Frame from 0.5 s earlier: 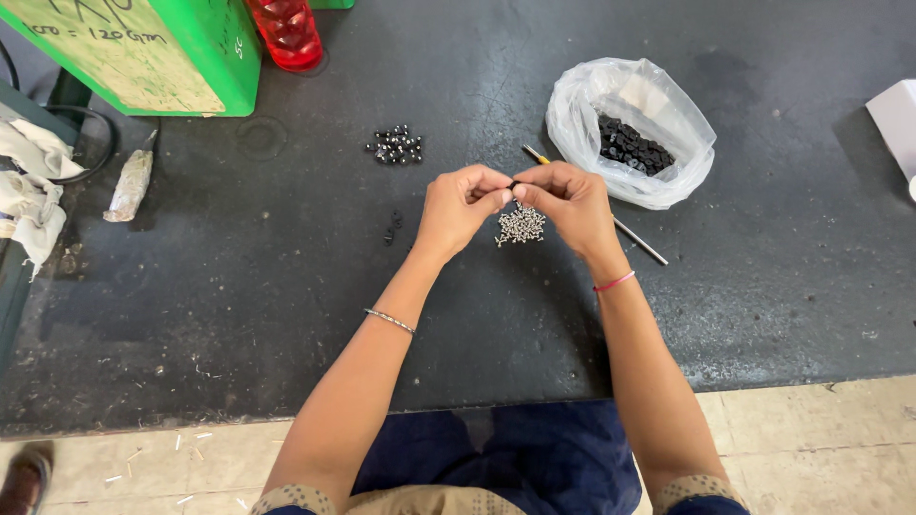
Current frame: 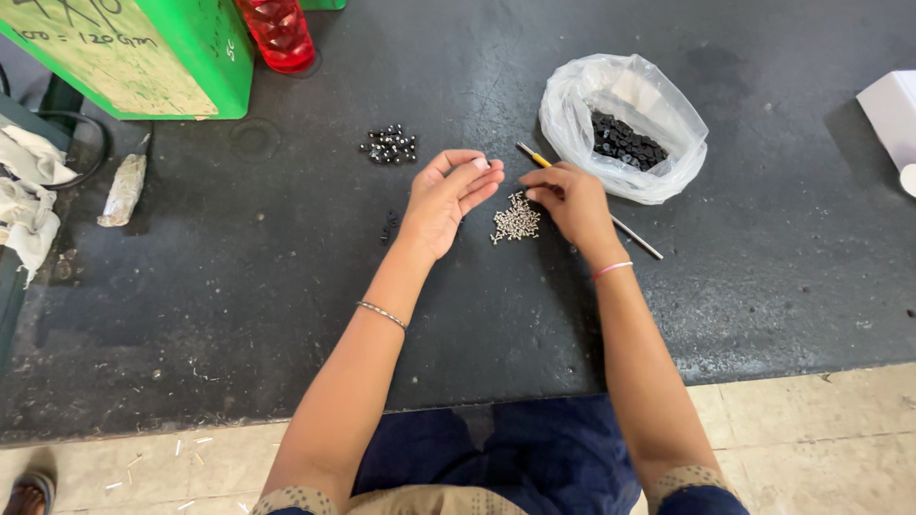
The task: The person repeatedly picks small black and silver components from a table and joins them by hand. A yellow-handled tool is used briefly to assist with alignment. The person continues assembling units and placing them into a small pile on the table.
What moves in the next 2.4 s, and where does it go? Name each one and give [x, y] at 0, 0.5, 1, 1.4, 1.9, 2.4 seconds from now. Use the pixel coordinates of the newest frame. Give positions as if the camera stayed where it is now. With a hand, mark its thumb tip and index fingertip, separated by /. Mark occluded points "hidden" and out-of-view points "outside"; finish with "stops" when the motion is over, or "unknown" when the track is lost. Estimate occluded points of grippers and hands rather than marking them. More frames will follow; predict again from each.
small black plastic component: [484, 163] [471, 159] [465, 156] [471, 159] [500, 169] [502, 179]
tiny silver screw: hidden hidden [524, 169] [510, 175] [503, 172] hidden
left hand: [479, 163]/[481, 158] [472, 163]/[482, 157] [468, 158]/[474, 157] [475, 163]/[480, 160] [493, 174]/[492, 176] [497, 184]/[492, 186]
right hand: [529, 194]/[527, 179] [525, 190]/[524, 186] [528, 171]/[527, 163] [517, 178]/[517, 167] [509, 177]/[510, 169] [510, 186]/[507, 173]

